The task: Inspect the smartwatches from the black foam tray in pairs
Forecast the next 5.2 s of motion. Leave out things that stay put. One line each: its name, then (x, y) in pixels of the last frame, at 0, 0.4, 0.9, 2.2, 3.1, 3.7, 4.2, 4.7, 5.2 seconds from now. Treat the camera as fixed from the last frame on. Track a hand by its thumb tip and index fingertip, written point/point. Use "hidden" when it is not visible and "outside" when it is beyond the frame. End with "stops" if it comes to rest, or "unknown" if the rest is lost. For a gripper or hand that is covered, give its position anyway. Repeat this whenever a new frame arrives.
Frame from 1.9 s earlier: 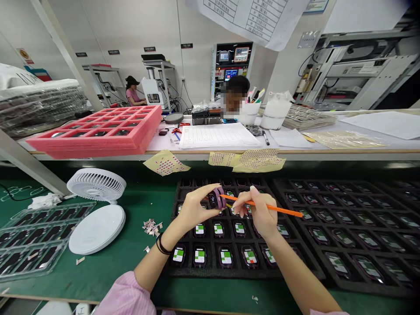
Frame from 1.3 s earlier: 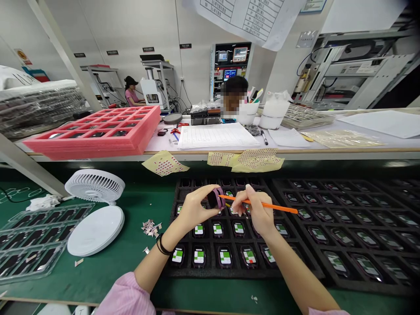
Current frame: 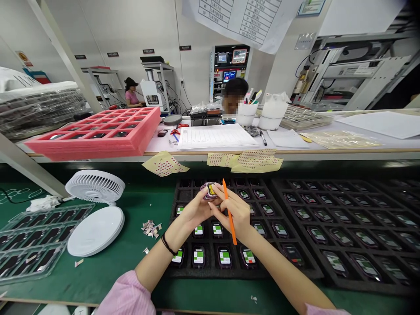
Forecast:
orange stick tool: (230, 212) (232, 197) (241, 194) (204, 188) (229, 188) (236, 185) (247, 182) (247, 183) (243, 185)
purple smartwatch: (208, 194) (208, 199) (209, 199) (187, 192) hidden hidden hidden hidden hidden
purple smartwatch: (212, 189) (214, 197) (219, 197) (197, 188) hidden hidden hidden hidden hidden
purple smartwatch: hidden hidden hidden hidden (227, 194) (225, 186) (232, 185) stops
left hand: (208, 185)/(216, 190) (219, 207)/(217, 190) (222, 208)/(220, 188) (186, 190)/(188, 188) (216, 189)/(214, 191) (213, 190)/(218, 191) (217, 188)/(216, 188) (216, 187)/(215, 187) (218, 204)/(222, 190)
right hand: (212, 204)/(220, 216) (212, 197)/(227, 198) (220, 196)/(238, 196) (198, 190)/(202, 190) (221, 188)/(222, 184) (225, 186)/(221, 181) (233, 179)/(228, 179) (234, 179)/(229, 178) (231, 183)/(228, 180)

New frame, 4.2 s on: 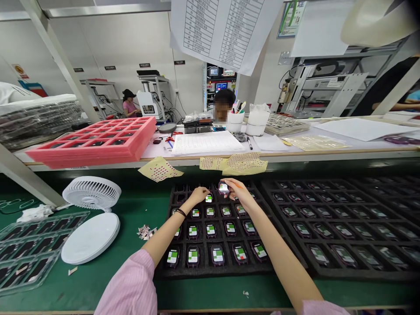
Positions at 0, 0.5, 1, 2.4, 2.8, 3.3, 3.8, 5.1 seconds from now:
purple smartwatch: (209, 198) (210, 199) (210, 197) (202, 190) (203, 190) (204, 189) (203, 187) (201, 191)
left hand: (211, 191)/(210, 192) (210, 191)/(209, 191) (212, 206)/(215, 193) (207, 187)/(204, 184) (207, 187)/(205, 184) (204, 198)/(209, 179) (206, 189)/(207, 179) (205, 185)/(206, 185)
right hand: (224, 181)/(220, 181) (225, 181)/(221, 181) (222, 185)/(220, 182) (219, 188)/(214, 184) (219, 186)/(215, 185) (224, 183)/(218, 182) (219, 192)/(216, 182) (218, 187)/(217, 186)

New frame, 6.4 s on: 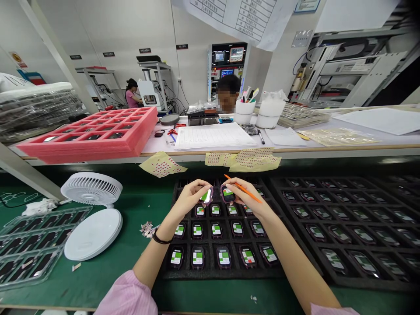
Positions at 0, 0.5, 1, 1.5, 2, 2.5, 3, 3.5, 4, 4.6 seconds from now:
purple smartwatch: (205, 195) (208, 190) (207, 190) (207, 187) (206, 186) stops
left hand: (212, 186)/(212, 189) (215, 197)/(213, 184) (207, 183)/(212, 183) (213, 191)/(212, 181) (214, 192)/(211, 180) (211, 187)/(210, 180) (210, 186)/(209, 179) (209, 185)/(209, 179) (209, 185)/(208, 179) (206, 181)/(207, 178)

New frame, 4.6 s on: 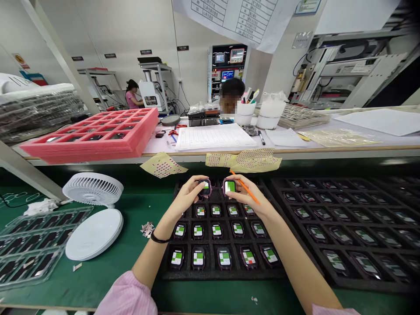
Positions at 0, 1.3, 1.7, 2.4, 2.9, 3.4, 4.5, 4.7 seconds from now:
orange stick tool: (245, 187) (246, 187) (242, 189) (243, 201) (242, 201) (241, 194) (269, 208) (271, 209)
purple smartwatch: (204, 186) (209, 189) (210, 190) (216, 203) (217, 206) (217, 202) stops
purple smartwatch: (230, 187) (232, 190) (228, 191) (222, 201) (224, 204) (223, 200) stops
left hand: (207, 182)/(208, 179) (214, 199)/(213, 182) (214, 198)/(213, 182) (221, 209)/(225, 193) (221, 211)/(229, 193) (219, 209)/(226, 190) stops
right hand: (226, 193)/(226, 181) (229, 184)/(227, 183) (225, 186)/(224, 186) (223, 205)/(214, 192) (223, 207)/(215, 194) (226, 192)/(219, 183) (261, 192)/(243, 206) (262, 194)/(244, 208)

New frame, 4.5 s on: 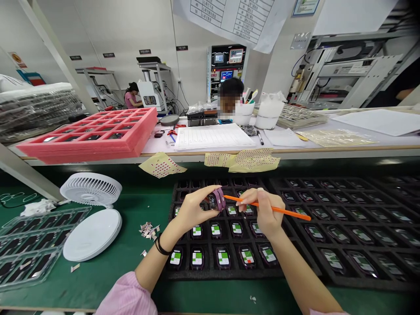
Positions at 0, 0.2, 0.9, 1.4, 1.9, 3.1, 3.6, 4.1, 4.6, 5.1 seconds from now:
orange stick tool: (267, 207) (269, 208) (264, 210) (269, 207) (266, 207) (245, 196) (240, 195) (246, 191) (237, 185) (264, 180)
purple smartwatch: (216, 200) (217, 200) (217, 199) (216, 199) (216, 199) (212, 198) (207, 199) (205, 185) (209, 186) hidden
purple smartwatch: (221, 199) (223, 198) (222, 198) (221, 197) (222, 197) (218, 196) (217, 196) (224, 190) (228, 186) hidden
left hand: (215, 208)/(222, 188) (216, 208)/(223, 188) (216, 208)/(222, 188) (216, 207)/(221, 187) (215, 207)/(222, 187) (213, 204)/(219, 187) (223, 207)/(220, 186) (213, 196)/(206, 177) (210, 186)/(212, 183) (233, 195)/(233, 191)
right hand: (259, 192)/(241, 206) (261, 194)/(242, 208) (254, 196)/(237, 209) (261, 190)/(242, 206) (258, 192)/(240, 207) (223, 195)/(233, 199) (221, 198)/(237, 197) (226, 191)/(242, 194) (225, 186)/(234, 186) (255, 184)/(256, 184)

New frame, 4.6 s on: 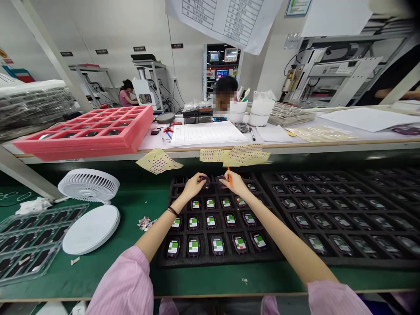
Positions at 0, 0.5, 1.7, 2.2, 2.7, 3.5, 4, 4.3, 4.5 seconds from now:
orange stick tool: (230, 179) (256, 174) (263, 182) (242, 178) (236, 176) stops
purple smartwatch: hidden (224, 185) (237, 184) (209, 191) (206, 188) (206, 188) (206, 184) (203, 181) (201, 181)
purple smartwatch: hidden (237, 187) (252, 184) (226, 179) (220, 178) stops
left hand: (205, 181)/(207, 178) (227, 189)/(227, 185) (234, 177)/(240, 179) (214, 188)/(214, 184) (209, 187)/(210, 181) (206, 182)/(210, 180) (211, 194)/(210, 177) (209, 188)/(206, 174) (207, 182)/(205, 174)
right hand: (219, 180)/(228, 180) (248, 178)/(248, 178) (251, 183)/(250, 178) (228, 176)/(225, 173) (223, 176)/(220, 172) stops

